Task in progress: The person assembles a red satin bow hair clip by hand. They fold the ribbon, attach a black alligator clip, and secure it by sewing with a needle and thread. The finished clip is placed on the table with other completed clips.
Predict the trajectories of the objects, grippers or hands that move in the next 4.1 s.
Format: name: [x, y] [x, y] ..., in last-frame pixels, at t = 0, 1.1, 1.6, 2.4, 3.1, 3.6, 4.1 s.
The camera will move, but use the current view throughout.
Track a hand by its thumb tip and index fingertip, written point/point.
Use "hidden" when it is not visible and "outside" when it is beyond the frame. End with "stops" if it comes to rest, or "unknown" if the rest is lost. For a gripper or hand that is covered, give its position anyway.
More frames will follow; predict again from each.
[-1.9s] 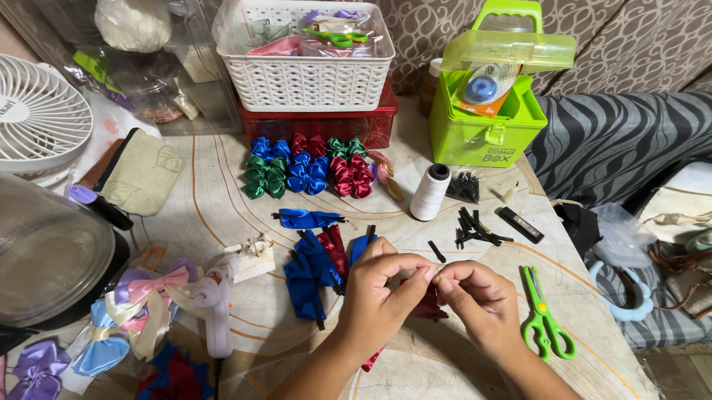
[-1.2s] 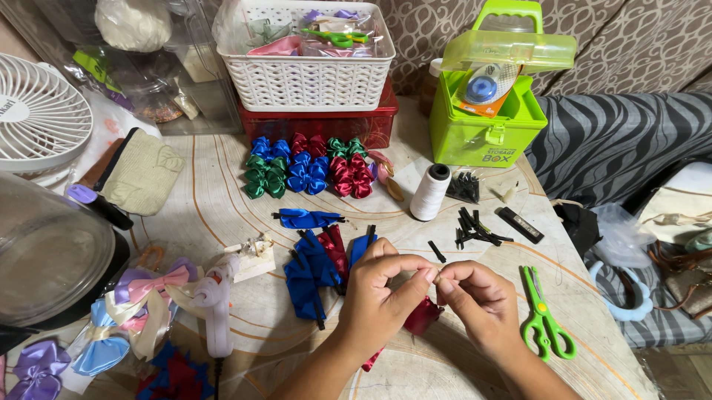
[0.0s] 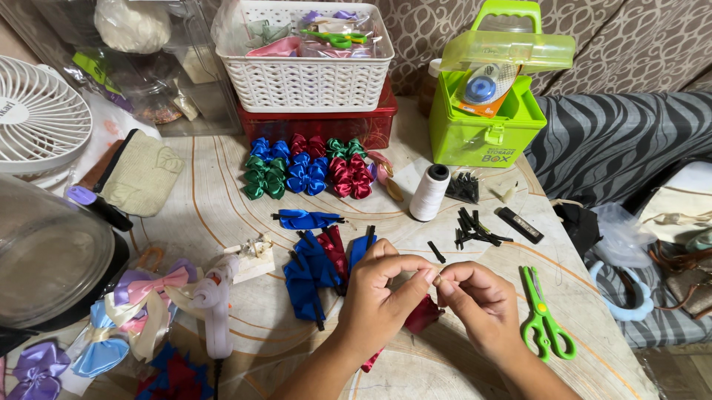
red satin ribbon with black clips: [423, 316] [422, 317] [421, 313] [422, 319] [418, 302] [426, 330] [426, 339]
needle with white thread: [434, 279] [435, 278] [435, 277] [434, 282] [428, 272] [433, 287] [421, 296]
left hand: [431, 277]/[431, 269] [430, 278]/[431, 267] [430, 277]/[430, 266] [427, 279]/[424, 275] [410, 255]/[410, 247] [409, 255]/[409, 247] [397, 250]/[398, 245]
right hand: [446, 287]/[440, 286] [445, 287]/[438, 284] [445, 287]/[437, 283] [444, 284]/[437, 282] [439, 276]/[434, 275] [441, 300]/[442, 306] [427, 319]/[433, 325]

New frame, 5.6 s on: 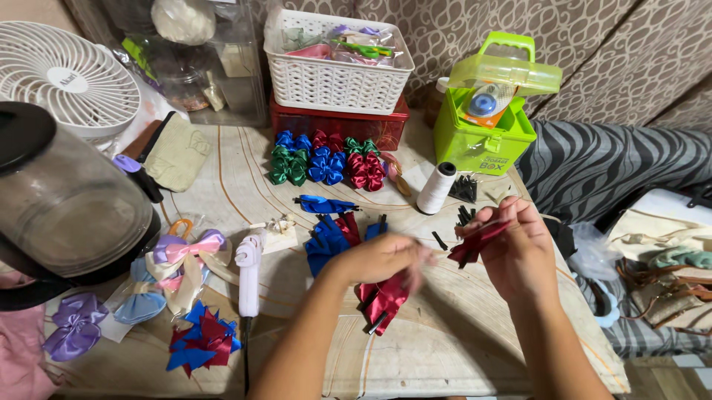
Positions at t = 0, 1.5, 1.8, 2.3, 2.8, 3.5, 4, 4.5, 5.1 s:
red satin ribbon with black clips: [476, 241] [420, 216] [418, 215] [400, 204] [406, 207] [412, 194] [418, 200] [421, 210] [452, 224]
needle with white thread: [492, 223] [524, 208] [591, 210] [650, 212] [664, 207] [655, 228] hidden hidden hidden
left hand: [429, 251]/[439, 266] [402, 198]/[408, 190] [396, 198]/[402, 191] [378, 187]/[382, 180] [381, 188]/[390, 182] [402, 203]/[413, 202] [417, 234]/[429, 199] [426, 233]/[430, 205] [444, 260]/[442, 197]
right hand: [510, 210]/[503, 209] [552, 198]/[560, 208] [644, 190]/[651, 196] outside outside outside unknown

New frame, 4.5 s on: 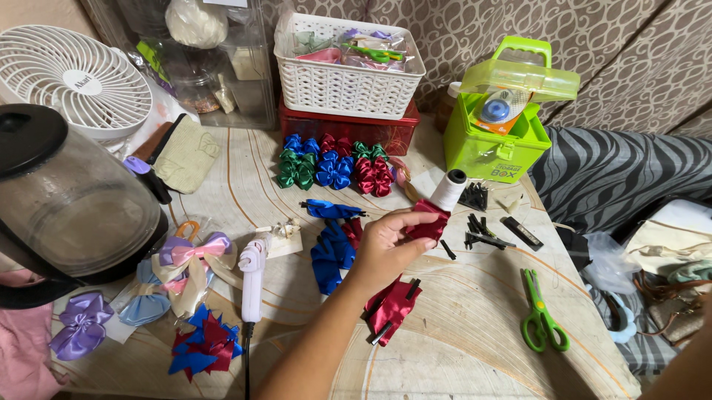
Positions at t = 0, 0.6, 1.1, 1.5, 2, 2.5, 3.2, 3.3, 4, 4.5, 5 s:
red satin ribbon with black clips: [426, 222] [456, 236] [443, 250] [441, 234] [422, 238] [410, 234] [395, 224] [395, 224] [405, 222] [424, 241] [426, 243]
needle with white thread: hidden hidden hidden [503, 234] [518, 238] [606, 248] [625, 248] [625, 247] [523, 249] [439, 250] [438, 251]
left hand: [431, 245]/[436, 218] [448, 272]/[447, 210] [444, 257]/[445, 209] [427, 243]/[437, 218] [439, 251]/[428, 221] [423, 244]/[420, 217] [404, 234]/[403, 208] [403, 234]/[402, 207] [418, 236]/[415, 210] [432, 241]/[435, 228] [434, 241]/[437, 232]
right hand: outside/[710, 234] [486, 230]/[476, 232] [468, 251]/[462, 251] [546, 229]/[539, 230] [576, 221]/[568, 225] [674, 229]/[683, 240] [698, 250]/[693, 269] [698, 253]/[693, 269] [662, 237]/[665, 248] [444, 265]/[440, 258] [444, 265]/[440, 258]

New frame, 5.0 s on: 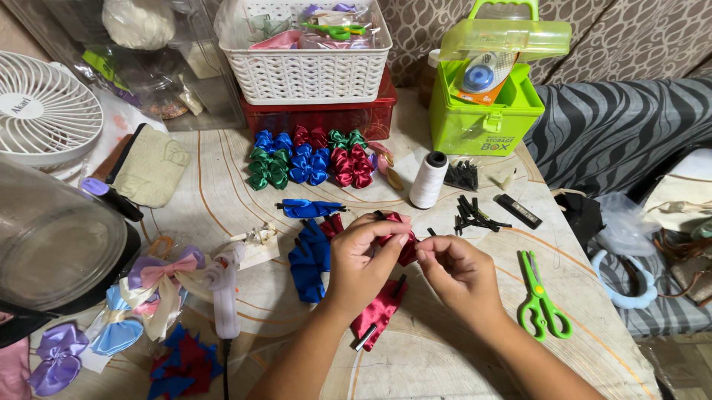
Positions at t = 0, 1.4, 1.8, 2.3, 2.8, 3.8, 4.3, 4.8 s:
red satin ribbon with black clips: [398, 238] [420, 249] [401, 236] [398, 237] [398, 238] [401, 235] [414, 228] [409, 243]
left hand: [403, 236]/[405, 226] [410, 257]/[425, 249] [410, 243]/[417, 232] [400, 234]/[407, 223] [405, 236]/[410, 225] [399, 241]/[412, 232] [411, 234]/[416, 215] [409, 236]/[416, 223]
right hand: [423, 257]/[419, 250] [427, 258]/[418, 252] [425, 251]/[418, 250] [423, 254]/[417, 251] [423, 255]/[418, 253] [426, 252]/[418, 247] stops

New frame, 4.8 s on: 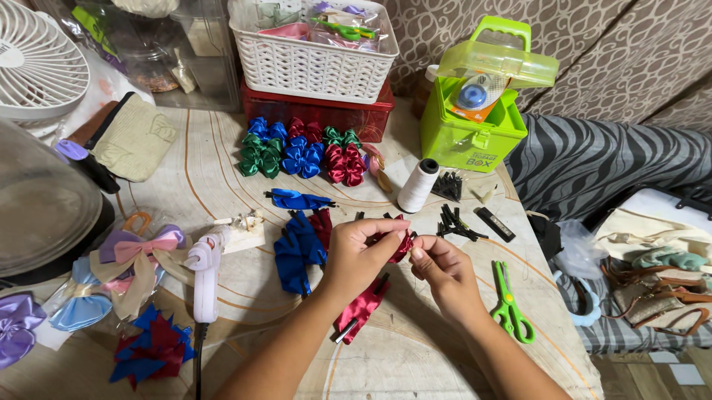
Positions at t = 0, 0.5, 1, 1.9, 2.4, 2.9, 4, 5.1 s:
red satin ribbon with black clips: [397, 242] [399, 233] [402, 237] [404, 226] [409, 223] [418, 241] [400, 241] [407, 246]
needle with white thread: [412, 243] [413, 238] [411, 241] hidden hidden hidden [564, 225] [429, 240]
left hand: [400, 234]/[407, 223] [399, 234]/[390, 197] [396, 234]/[395, 226] [406, 255]/[413, 243] [401, 254]/[411, 242] [414, 258]/[421, 239] [407, 238]/[402, 225] [406, 243]/[410, 233]
right hand: [417, 252]/[409, 250] [419, 248]/[413, 246] [416, 251]/[411, 245] [415, 250]/[409, 244] [424, 243]/[430, 217] [423, 245]/[417, 245] [618, 209]/[616, 220] [429, 248]/[422, 234]

